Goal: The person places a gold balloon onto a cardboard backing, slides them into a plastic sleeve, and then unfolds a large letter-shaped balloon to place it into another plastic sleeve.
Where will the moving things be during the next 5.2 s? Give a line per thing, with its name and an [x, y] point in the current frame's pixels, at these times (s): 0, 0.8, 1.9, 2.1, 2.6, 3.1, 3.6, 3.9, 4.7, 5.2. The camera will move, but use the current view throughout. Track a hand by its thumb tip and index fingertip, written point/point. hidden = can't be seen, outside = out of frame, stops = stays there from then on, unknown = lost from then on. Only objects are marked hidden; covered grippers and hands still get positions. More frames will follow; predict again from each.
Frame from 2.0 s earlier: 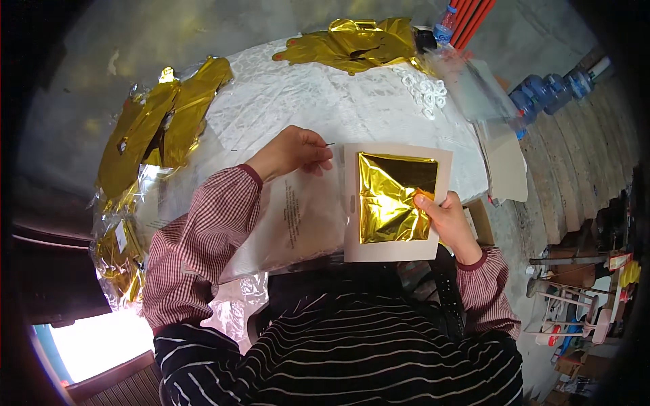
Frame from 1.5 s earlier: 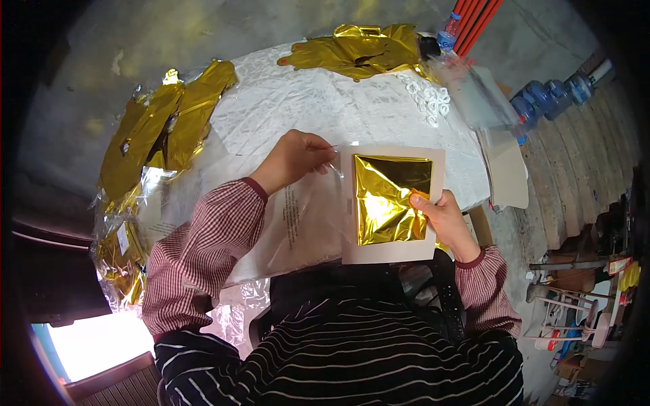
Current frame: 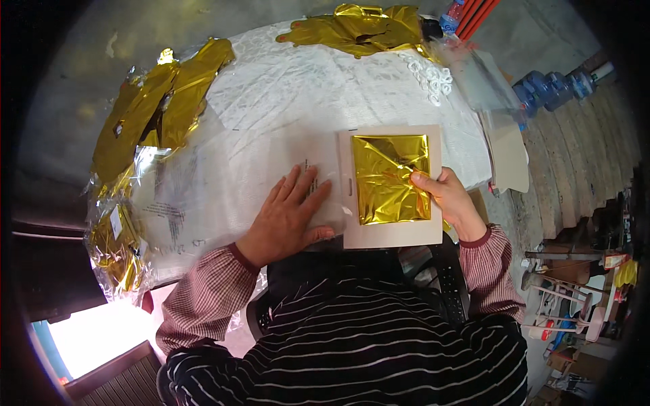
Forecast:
folded gold foil balloon: [391, 179] [399, 196] [402, 212] [400, 215] [399, 218] [398, 212] [396, 208] [392, 207] [366, 184] [355, 187]
cardboard backing card: [391, 187] [399, 202] [402, 218] [400, 223] [399, 224] [399, 219] [396, 214] [393, 214] [367, 191] [350, 196]
clear plastic sleeve with warning text: [295, 190] [305, 224] [311, 239] [312, 243] [306, 244] [307, 237] [308, 237] [305, 235] [270, 200] [262, 198]
left hand: [327, 226]/[325, 183] [343, 161]/[358, 155] [348, 186]/[350, 180] [347, 190]/[361, 178] [341, 192]/[342, 184] [339, 190]/[343, 186] [343, 201]/[346, 199] [354, 237]/[357, 230] [331, 213]/[338, 194] [335, 207]/[316, 160]
right hand: [415, 176]/[407, 172] [421, 188]/[412, 184] [421, 202]/[411, 193] [422, 204]/[413, 195] [420, 207]/[411, 198] [417, 203]/[410, 199] [412, 199]/[407, 197] [411, 199]/[405, 197] [388, 178]/[384, 184] [371, 182]/[368, 185]

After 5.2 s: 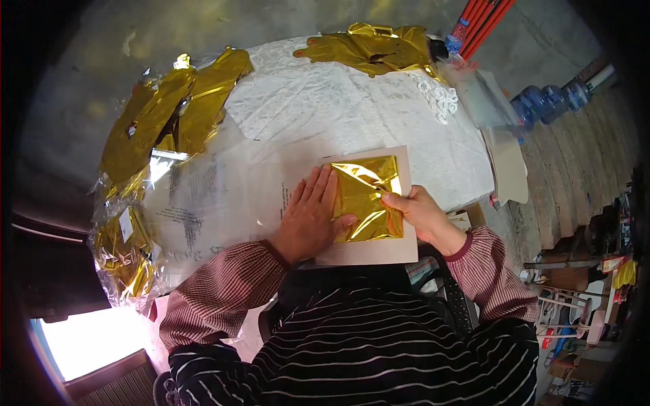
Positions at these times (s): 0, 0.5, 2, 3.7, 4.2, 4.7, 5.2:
folded gold foil balloon: [368, 199] [366, 210] [384, 228] [376, 222] [371, 214] [410, 152] [384, 149]
cardboard backing card: [364, 207] [363, 219] [376, 234] [374, 228] [368, 219] [401, 156] [379, 156]
clear plastic sleeve with warning text: [279, 208] [285, 208] [313, 207] [313, 210] [327, 202] [366, 122] [340, 131]
left hand: [350, 217]/[332, 172] [359, 216]/[344, 170] [375, 240]/[373, 186] [364, 173]/[364, 157] [384, 168]/[379, 166] [322, 186]/[324, 173] [340, 192]/[354, 186]
right hand: [384, 194]/[379, 197] [386, 207]/[379, 206] [410, 240]/[403, 240] [403, 235]/[396, 241] [398, 226]/[393, 230] [432, 186]/[427, 193] [408, 183]/[399, 186]

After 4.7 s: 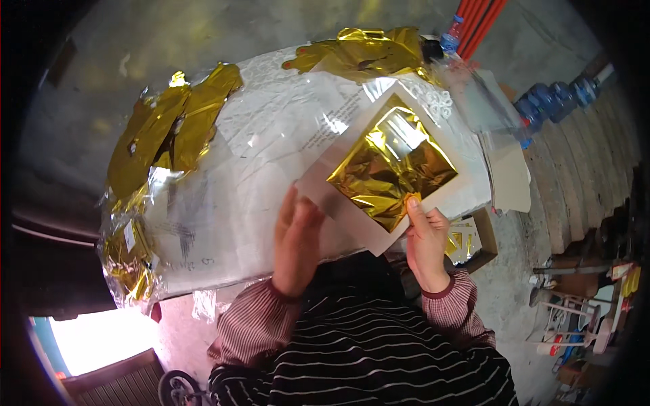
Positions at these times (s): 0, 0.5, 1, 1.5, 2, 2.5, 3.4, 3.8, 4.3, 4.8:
folded gold foil balloon: [392, 165] [365, 164] [330, 190] [350, 248] [347, 249] [333, 241] [335, 224] [337, 222] [336, 222] [340, 230]
cardboard backing card: [383, 171] [359, 171] [321, 200] [342, 255] [337, 257] [327, 253] [336, 246] [339, 241] [339, 243] [341, 250]
clear plastic sleeve with warning text: [345, 137] [319, 148] [304, 180] [335, 237] [330, 236] [319, 231] [326, 225] [330, 225] [330, 225] [336, 237]
left hand: [298, 205]/[302, 191] [318, 209]/[334, 203] [311, 233]/[308, 216] [318, 279]/[318, 264] [321, 286]/[324, 275] [319, 289]/[320, 277] [318, 275]/[323, 266] [326, 277]/[333, 269] [309, 287]/[322, 282] [306, 287]/[321, 286]
right hand: [416, 200]/[410, 208] [392, 197]/[382, 200] [362, 226]/[349, 222] [384, 243]/[379, 225] [384, 248]/[381, 226] [380, 255]/[378, 231] [388, 246]/[389, 221] [388, 241]/[390, 212] [395, 243]/[385, 239] [394, 251]/[385, 250]

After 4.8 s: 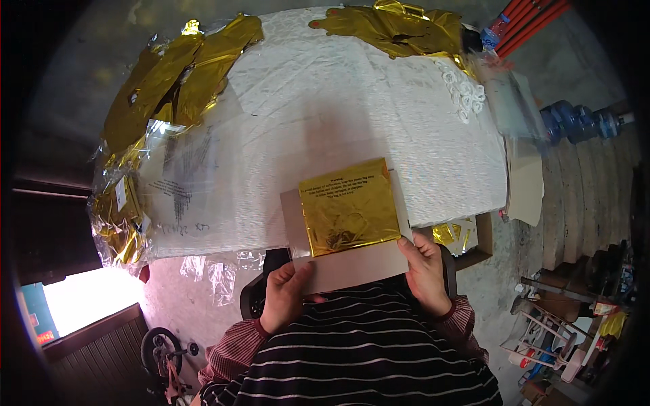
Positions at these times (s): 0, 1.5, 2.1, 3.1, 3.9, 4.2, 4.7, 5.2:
folded gold foil balloon: [349, 207] [342, 196] [341, 189] [343, 186] [344, 194] [341, 195] [340, 193] [341, 188]
cardboard backing card: [347, 229] [342, 216] [342, 207] [342, 201] [342, 207] [340, 208] [338, 205] [340, 199]
left hand: [305, 265]/[321, 264] [297, 249]/[316, 260] [303, 254]/[315, 265] [308, 254]/[322, 261] [306, 250]/[321, 252] [313, 259]/[324, 259] [313, 253]/[321, 271] [304, 249]/[319, 265]
right hand: [403, 240]/[394, 236] [405, 232]/[391, 231] [403, 232]/[390, 229] [398, 232]/[390, 235] [391, 239]/[381, 245] [392, 239]/[383, 244] [385, 238]/[380, 251] [390, 229]/[380, 249]

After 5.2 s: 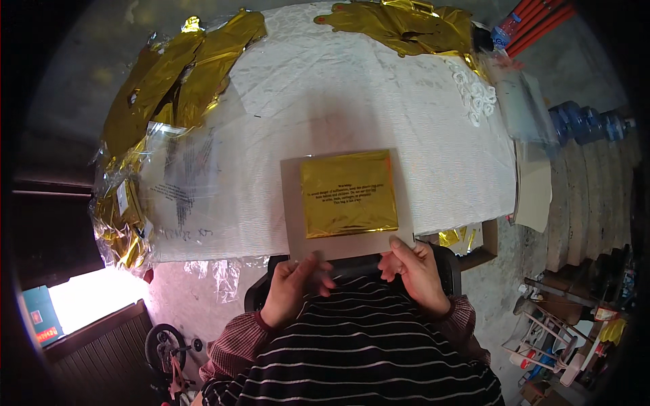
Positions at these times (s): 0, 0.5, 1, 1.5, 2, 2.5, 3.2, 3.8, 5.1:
folded gold foil balloon: [349, 194] [351, 195] [360, 176] [353, 173] [364, 176] [358, 155] [352, 153] stops
cardboard backing card: [347, 205] [348, 206] [358, 187] [351, 185] [362, 188] [357, 167] [351, 165] stops
clear plastic sleeve with warning text: [347, 213] [349, 214] [360, 195] [355, 192] [365, 195] [360, 176] [354, 174] stops
thin clear plastic straw: hidden hidden hidden hidden hidden hidden [502, 131] [400, 204] hidden
left hand: [310, 255]/[325, 271] [298, 256]/[293, 249] [360, 214]/[351, 155] [352, 219]/[330, 149] [337, 228]/[317, 156] [358, 198]/[363, 153] [357, 204]/[364, 161] [362, 194]/[366, 185] [364, 197]/[368, 181]
right hand: [398, 236]/[387, 256] [402, 232]/[394, 256] [434, 175]/[433, 165] [361, 182]/[365, 140] [358, 178]/[361, 136] [481, 129]/[480, 120] [506, 137]/[508, 137] [432, 232]/[433, 225] [400, 218]/[412, 189]

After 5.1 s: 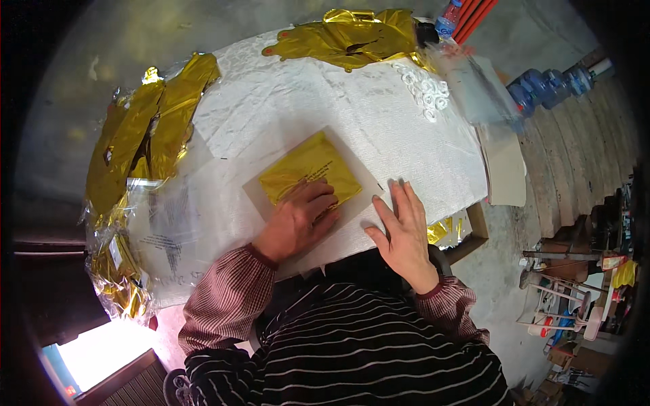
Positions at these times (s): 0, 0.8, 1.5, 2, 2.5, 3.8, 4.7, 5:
thin adhesive liner strip: hidden hidden hidden hidden [382, 206] [371, 216] hidden hidden
left hand: [334, 215]/[334, 200] [326, 203]/[309, 161] [325, 222]/[326, 183] [350, 229]/[356, 196] unknown
right hand: [372, 227]/[378, 198] [343, 160]/[340, 137] [340, 163]/[342, 135] [399, 214]/[386, 212] [400, 213]/[393, 210] [392, 247]/[394, 241] [424, 269]/[418, 265] [435, 227]/[438, 221]

